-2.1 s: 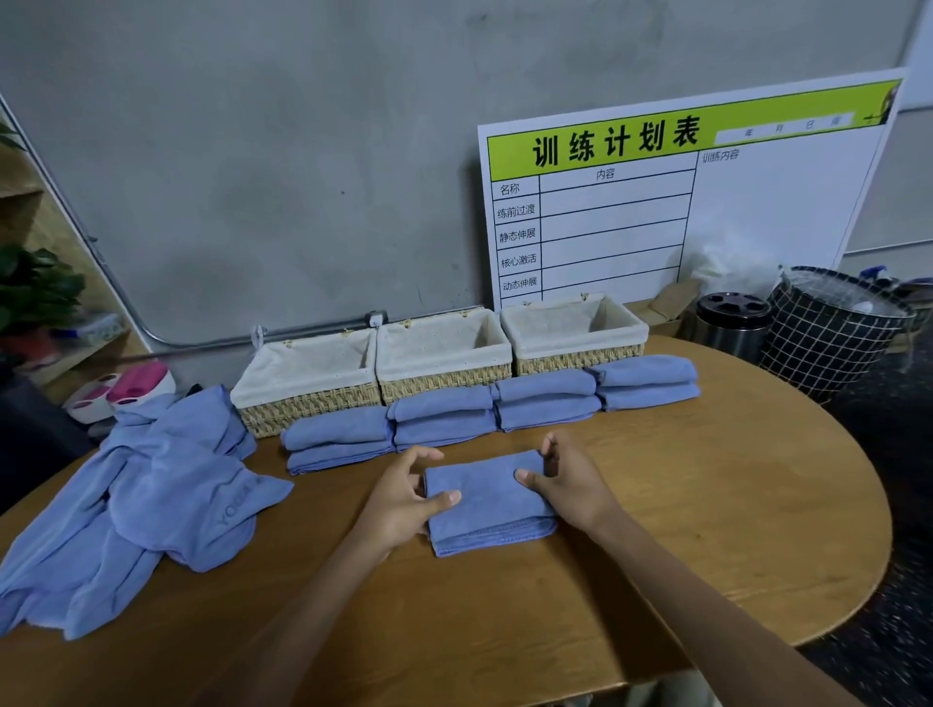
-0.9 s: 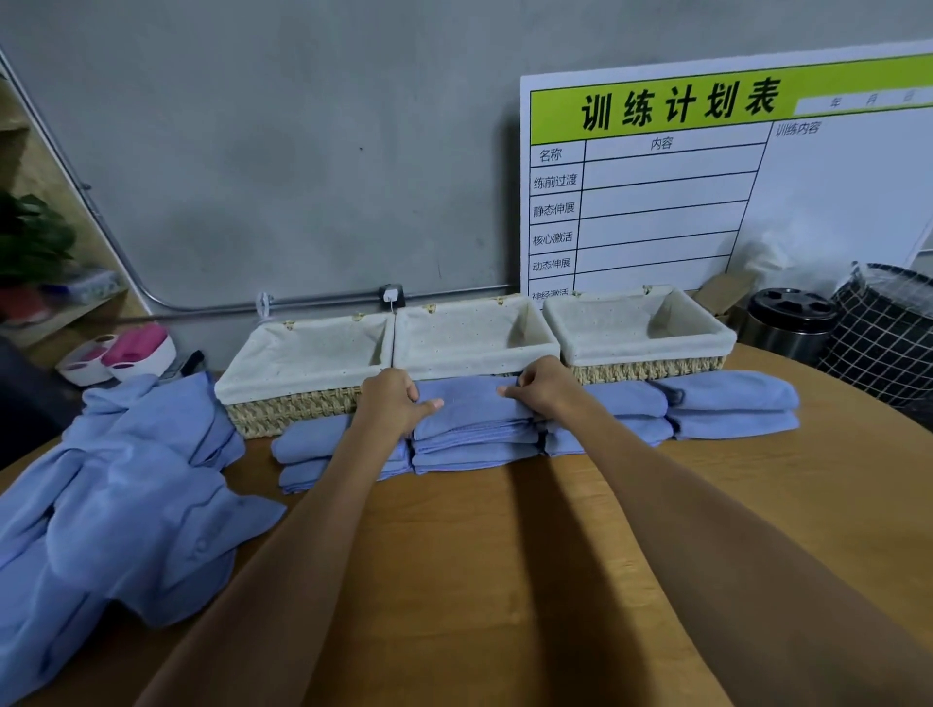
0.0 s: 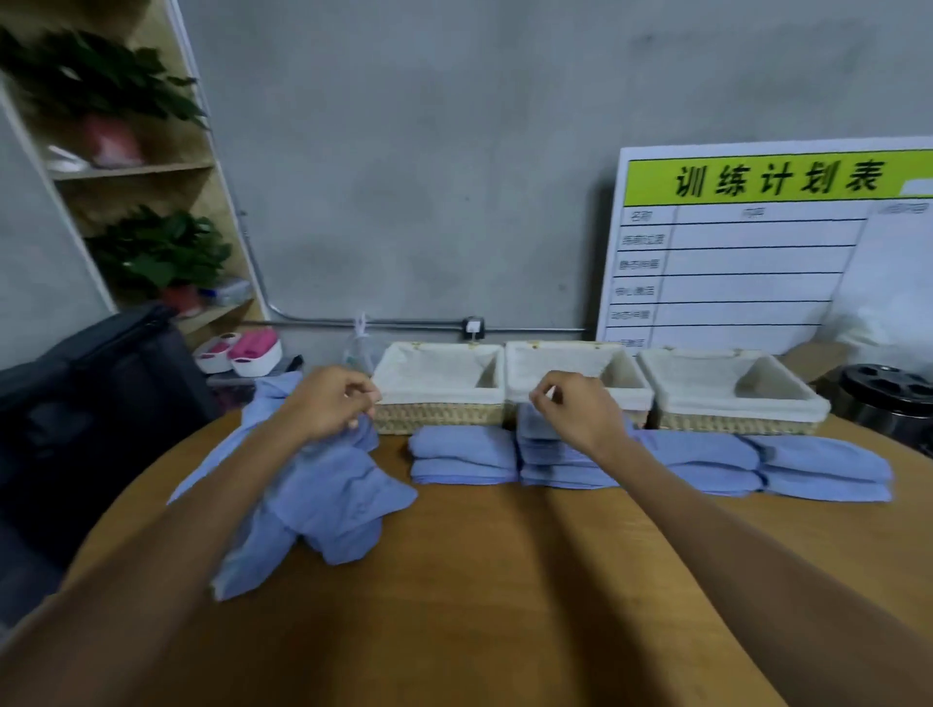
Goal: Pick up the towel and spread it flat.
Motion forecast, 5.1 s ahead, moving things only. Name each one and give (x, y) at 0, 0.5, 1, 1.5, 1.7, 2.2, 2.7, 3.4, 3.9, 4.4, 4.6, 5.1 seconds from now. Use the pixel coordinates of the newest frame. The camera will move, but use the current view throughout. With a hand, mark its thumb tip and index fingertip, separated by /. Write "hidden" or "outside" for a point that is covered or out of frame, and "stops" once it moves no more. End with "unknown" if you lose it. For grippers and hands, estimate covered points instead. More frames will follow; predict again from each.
blue towel: (324, 496) (311, 502) (380, 489) (539, 559) (558, 579) (537, 563) (563, 643) (551, 591) (567, 551) (584, 550) (631, 541) (647, 461)
left hand: (367, 401)/(373, 408) (311, 466)/(316, 458) (382, 490)/(380, 460) (510, 545)/(506, 541) (549, 527)/(539, 541) (526, 500)/(522, 498) (554, 609)/(487, 602) (555, 540)/(540, 533) (553, 477)/(544, 470) (577, 473)/(567, 476) (586, 432)/(557, 440) (559, 315)/(498, 317)
right hand: (537, 394)/(537, 406) (339, 483)/(360, 489) (437, 447)/(436, 456) (709, 528)/(712, 546) (698, 547)/(734, 578) (550, 525)/(576, 535) (575, 619)/(602, 629) (566, 547)/(582, 530) (557, 485)/(596, 475) (579, 470)/(615, 486) (600, 428)/(644, 449) (636, 326)/(685, 352)

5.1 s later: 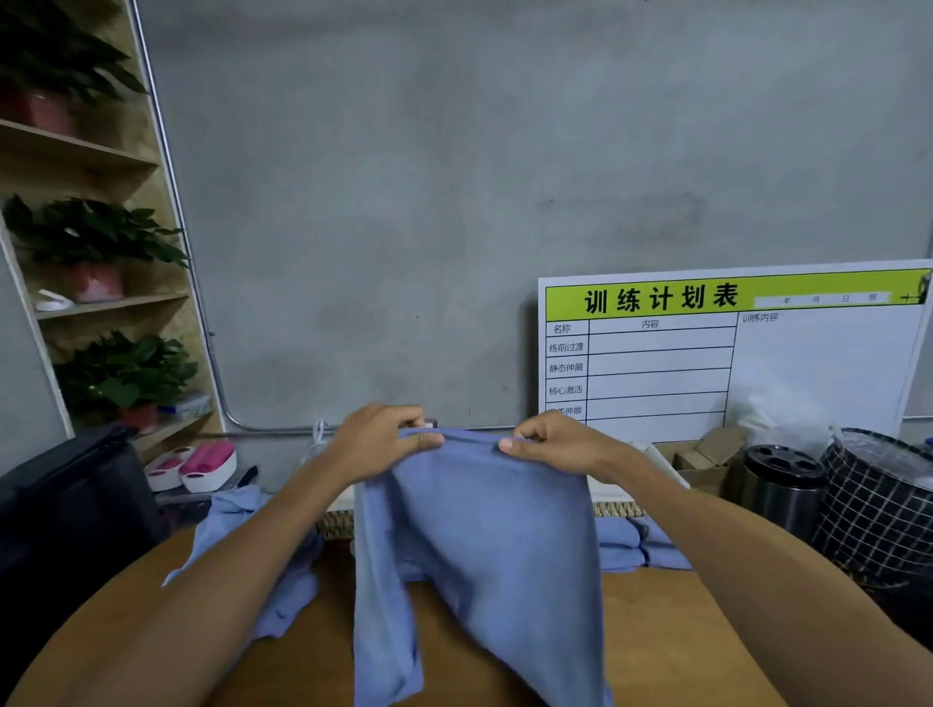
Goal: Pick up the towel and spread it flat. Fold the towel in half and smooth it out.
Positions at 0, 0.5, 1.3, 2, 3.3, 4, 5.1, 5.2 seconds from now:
blue towel: (488, 539) (482, 523) (507, 615) outside outside outside (507, 703) (507, 702)
left hand: (443, 438)/(407, 439) (374, 431)/(328, 435) (308, 472)/(251, 486) (388, 584)/(379, 580) (349, 637)/(348, 629) (348, 680)/(348, 658) (375, 577)/(377, 577) (383, 599)/(383, 585)
right hand: (497, 442)/(533, 459) (584, 428)/(644, 439) (696, 445)/(784, 440) (616, 570)/(635, 572) (625, 601)/(628, 606) (682, 638)/(683, 642) (607, 563)/(613, 567) (609, 585)/(616, 583)

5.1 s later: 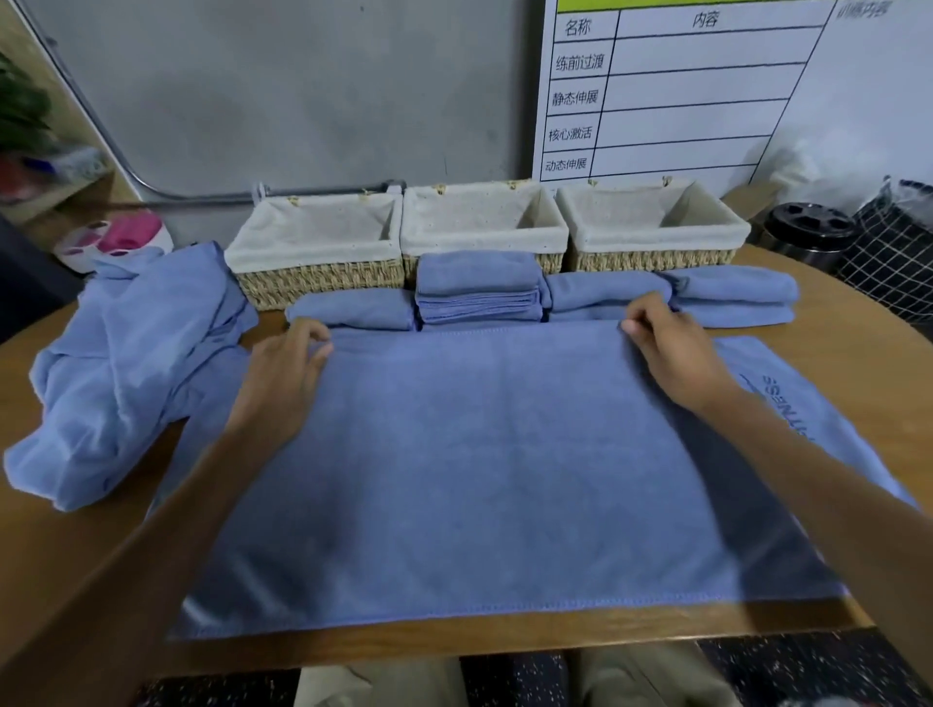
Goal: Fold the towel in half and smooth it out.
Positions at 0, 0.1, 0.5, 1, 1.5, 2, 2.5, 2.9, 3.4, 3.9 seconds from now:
blue towel: (496, 469) (496, 471) (485, 437) (511, 463) (501, 439) (509, 452) (510, 457) (487, 447) (487, 448) (500, 446)
left hand: (322, 346)/(324, 347) (333, 371)/(332, 356) (329, 349)/(318, 347) (333, 452)/(305, 449) (335, 452)/(294, 452) (310, 507)/(300, 498) (281, 508)/(284, 504) (356, 484)/(340, 418) (316, 466)/(295, 405) (307, 476)/(296, 412)
right hand: (631, 322)/(636, 327) (633, 347)/(641, 345) (623, 335)/(640, 347) (659, 427)/(664, 424) (654, 437)/(655, 427) (701, 471)/(684, 455) (725, 475)/(733, 471) (520, 443)/(515, 389) (527, 443)/(525, 387) (719, 446)/(720, 393)

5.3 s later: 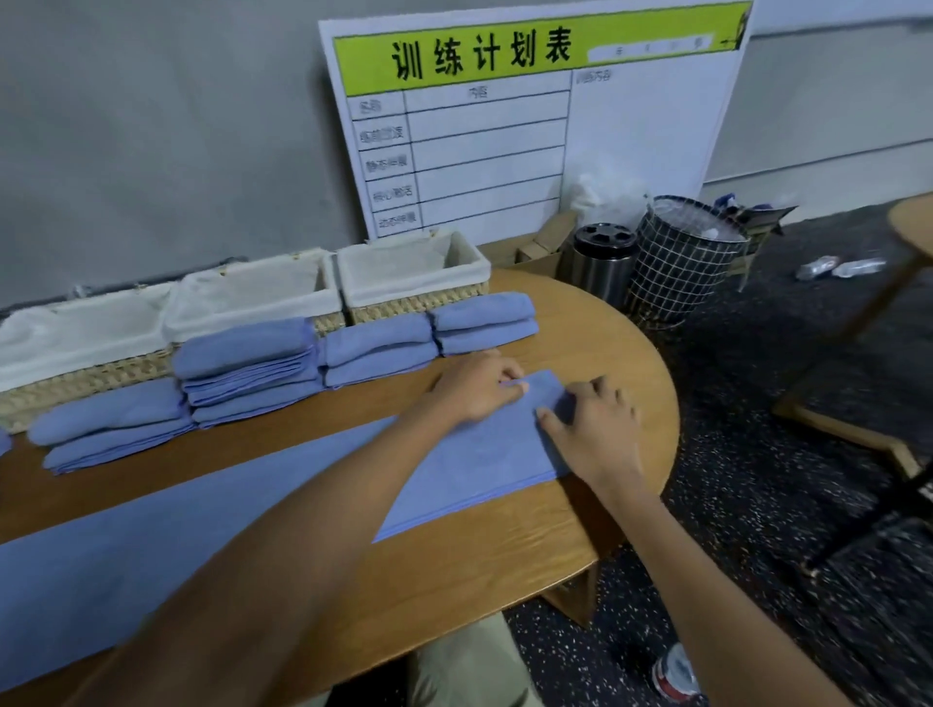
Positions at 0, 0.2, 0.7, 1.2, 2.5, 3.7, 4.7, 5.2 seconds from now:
blue towel: (241, 518) (361, 488) (366, 489) (241, 515) (165, 547) (287, 500) (241, 509) (242, 510)
left hand: (522, 388)/(519, 387) (531, 377)/(527, 373) (533, 366)/(540, 345) (240, 326)/(281, 284) (146, 546)/(139, 484) (360, 398)/(373, 371) (175, 311)/(257, 342) (135, 436)/(195, 442)
right hand: (540, 407)/(568, 395) (532, 406)/(567, 401) (572, 411)/(581, 413) (253, 378)/(259, 341) (164, 511)/(194, 456) (386, 427)/(401, 432) (286, 451)/(254, 408) (160, 608)/(174, 573)

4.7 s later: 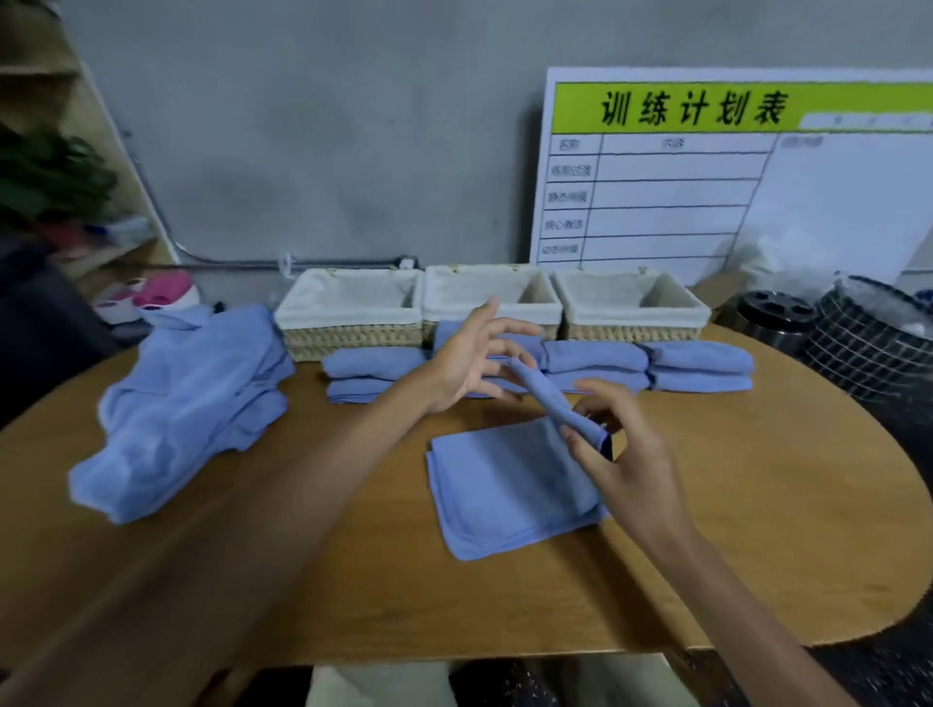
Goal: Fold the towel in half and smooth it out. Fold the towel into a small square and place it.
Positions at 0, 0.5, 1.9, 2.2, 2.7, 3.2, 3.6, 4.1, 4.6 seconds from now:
blue towel: (520, 474) (508, 476) (482, 423) (483, 447) (493, 473) (494, 479) (497, 479) (496, 458) (495, 461)
left hand: (500, 299)/(539, 338) (429, 390)/(459, 407) (453, 380)/(450, 363) (449, 420)/(443, 389) (477, 486)/(463, 400) (466, 506)/(466, 418) (457, 493)/(469, 432) (450, 472)/(468, 433) (475, 451)/(465, 456)
right hand: (573, 437)/(569, 393) (459, 534)/(459, 509) (510, 369)/(509, 353) (522, 406)/(519, 385) (517, 485)/(519, 407) (527, 487)/(523, 419) (539, 470)/(535, 428) (537, 472)/(531, 438) (512, 449)/(525, 432)

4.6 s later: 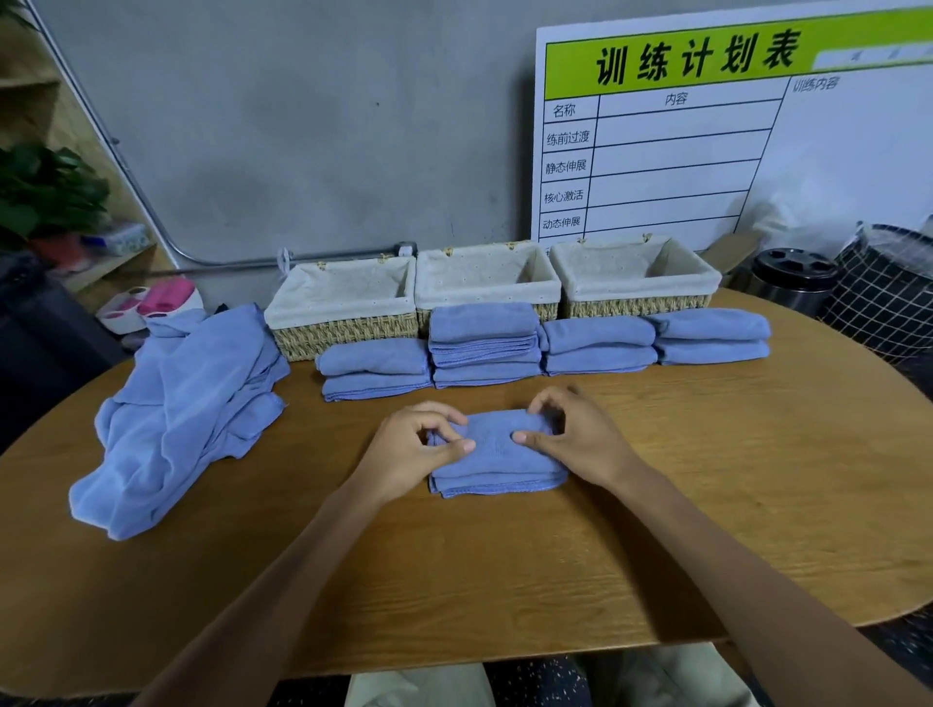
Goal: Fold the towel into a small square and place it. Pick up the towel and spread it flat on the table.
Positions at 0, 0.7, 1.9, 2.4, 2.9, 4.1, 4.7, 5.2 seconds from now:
blue towel: (496, 452) (502, 444) (373, 350) (366, 349) (368, 340) (368, 340) hidden hidden
blue towel: (189, 407) (189, 407) (189, 407) (189, 407) (190, 402) (483, 396) (496, 344) (475, 314)
left hand: (474, 442)/(465, 448) (477, 453)/(469, 400) (348, 338)/(335, 345) (350, 337)/(339, 348) (247, 384)/(235, 393) (456, 248)/(462, 244) (421, 167)/(410, 173) (288, 76)/(257, 109)
right hand: (513, 437)/(527, 419) (536, 415)/(548, 394) (404, 330)/(405, 306) (407, 336)/(400, 321) (318, 341)/(335, 340) (472, 251)/(485, 246) (547, 218)/(605, 256) (618, 122)/(701, 154)

